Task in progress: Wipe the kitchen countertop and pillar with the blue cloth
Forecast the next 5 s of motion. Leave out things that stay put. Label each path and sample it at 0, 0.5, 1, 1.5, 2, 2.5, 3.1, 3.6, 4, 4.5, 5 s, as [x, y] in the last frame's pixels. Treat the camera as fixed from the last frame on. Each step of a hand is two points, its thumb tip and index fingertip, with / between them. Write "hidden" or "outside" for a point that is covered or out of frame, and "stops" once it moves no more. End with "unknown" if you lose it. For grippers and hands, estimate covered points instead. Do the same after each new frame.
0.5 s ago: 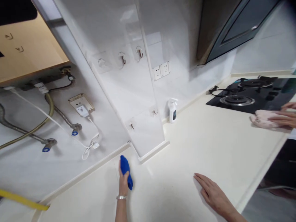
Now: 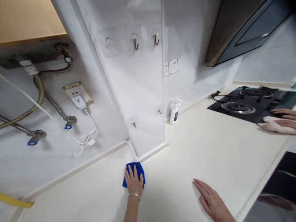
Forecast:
blue cloth: [135, 175] [132, 183] [132, 183] [117, 173] [131, 188] [126, 182] [125, 161] [123, 151] [126, 166] [171, 197] [212, 202]
left hand: [139, 174]/[134, 166] [127, 172]/[124, 168] [128, 173]/[126, 171] [111, 158]/[110, 154] [142, 207]/[147, 201] [118, 168]/[117, 161] [131, 160]/[129, 154] [128, 150]/[127, 145] [133, 162]/[129, 156] [180, 204]/[176, 187] [237, 220]/[224, 194]
right hand: [201, 195]/[193, 182] [201, 196]/[193, 182] [201, 194]/[192, 181] [201, 194]/[191, 181] [202, 195]/[193, 182] [201, 195]/[193, 181] [201, 196]/[193, 182] [202, 194]/[192, 179] [204, 195]/[192, 178] [205, 194]/[196, 181] [234, 191]/[225, 186]

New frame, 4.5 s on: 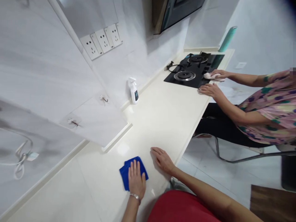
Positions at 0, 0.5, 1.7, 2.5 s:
blue cloth: [133, 173] [160, 164] outside [114, 190]
left hand: [141, 173]/[138, 162] [174, 169]/[168, 154] outside [123, 186]/[118, 175]
right hand: [158, 159]/[151, 152] [175, 149]/[171, 147] [174, 152]/[169, 150] [172, 153]/[167, 149]

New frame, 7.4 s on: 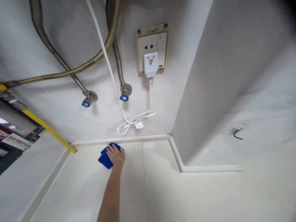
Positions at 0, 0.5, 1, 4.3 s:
blue cloth: [110, 155] [152, 159] [168, 188] outside
left hand: [120, 148]/[112, 145] [162, 162]/[159, 151] [180, 198]/[180, 182] outside

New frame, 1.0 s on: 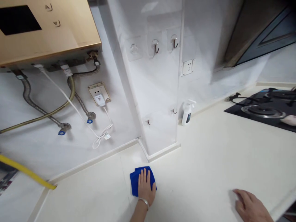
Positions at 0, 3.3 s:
blue cloth: [142, 181] outside
left hand: [152, 184]/[149, 171] outside

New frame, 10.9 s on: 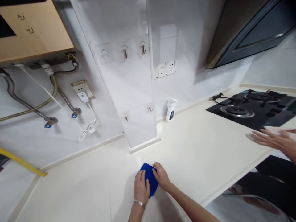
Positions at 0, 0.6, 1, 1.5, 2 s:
blue cloth: [149, 179] [142, 161] [148, 161] [177, 145] [200, 158]
left hand: [145, 179]/[144, 170] [149, 162]/[146, 154] [156, 163]/[153, 154] [186, 150]/[184, 140] [211, 168]/[210, 154]
right hand: [154, 168]/[152, 167] [192, 184]/[189, 175] [192, 182]/[189, 172] [194, 183]/[189, 170] [194, 182]/[190, 169]

